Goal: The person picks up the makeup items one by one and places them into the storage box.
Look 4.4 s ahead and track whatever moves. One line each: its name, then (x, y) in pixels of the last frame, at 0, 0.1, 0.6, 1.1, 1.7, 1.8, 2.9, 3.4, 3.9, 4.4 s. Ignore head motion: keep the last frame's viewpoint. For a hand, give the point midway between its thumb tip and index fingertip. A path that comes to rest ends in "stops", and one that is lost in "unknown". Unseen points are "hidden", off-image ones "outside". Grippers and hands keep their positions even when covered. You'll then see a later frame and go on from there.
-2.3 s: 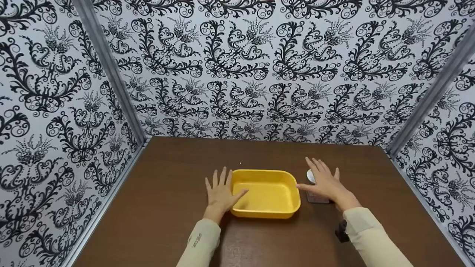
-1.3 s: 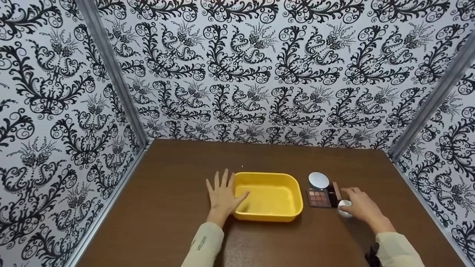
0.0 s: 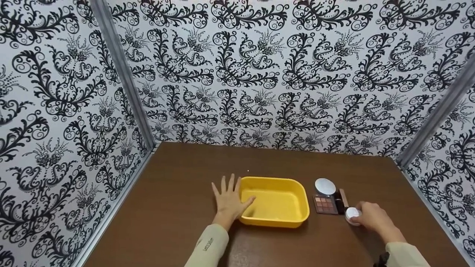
small white round jar: (353, 216) (354, 215) (353, 207) (346, 201) (336, 193) (334, 192) (313, 187) (306, 186) (300, 186) (290, 187)
right hand: (355, 218) (356, 217) (355, 209) (348, 203) (338, 195) (336, 194) (315, 188) (306, 188) (299, 188) (290, 188)

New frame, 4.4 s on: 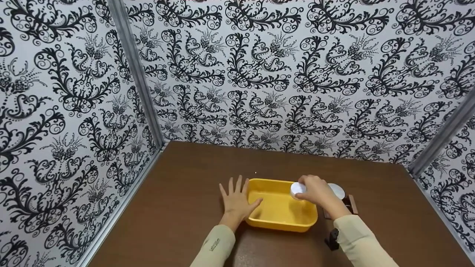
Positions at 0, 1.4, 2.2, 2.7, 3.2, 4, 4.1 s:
small white round jar: (298, 191) (259, 192) (254, 195) stops
right hand: (298, 192) (259, 194) (258, 197) (288, 182) (319, 192) (331, 209) (332, 209)

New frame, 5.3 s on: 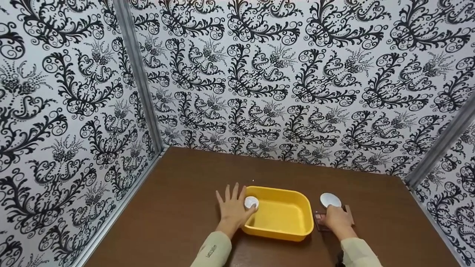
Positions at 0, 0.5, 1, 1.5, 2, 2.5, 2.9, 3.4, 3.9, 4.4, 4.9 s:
eyeshadow palette: (325, 221) (323, 218) (320, 207) (317, 196) (306, 191) (292, 201) (277, 214) (265, 220) (258, 221) stops

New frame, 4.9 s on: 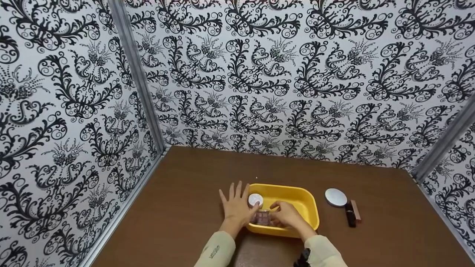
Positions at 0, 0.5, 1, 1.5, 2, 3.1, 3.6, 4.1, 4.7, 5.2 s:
round compact mirror: (335, 197) (335, 197) (335, 197) (335, 197) (334, 195) (334, 194) (332, 194) (330, 193) (328, 191) (322, 184)
right hand: (272, 215) (283, 207) (299, 196) (317, 193) (330, 192) (337, 196) (335, 195) (333, 194) (336, 188) (332, 184)

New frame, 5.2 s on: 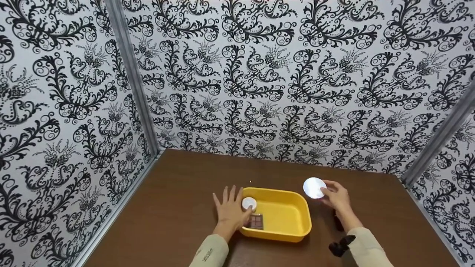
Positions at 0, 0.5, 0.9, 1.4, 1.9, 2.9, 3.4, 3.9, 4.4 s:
round compact mirror: (315, 188) (299, 188) (288, 193) (279, 207) (276, 218) (275, 225) stops
right hand: (324, 188) (308, 187) (296, 190) (284, 203) (279, 213) (278, 222) (277, 223) (278, 221) (281, 219)

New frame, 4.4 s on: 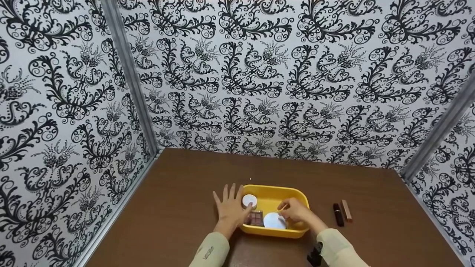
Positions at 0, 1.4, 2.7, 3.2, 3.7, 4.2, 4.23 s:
right hand: (281, 216) (312, 202) (340, 212) (339, 213) (335, 216) stops

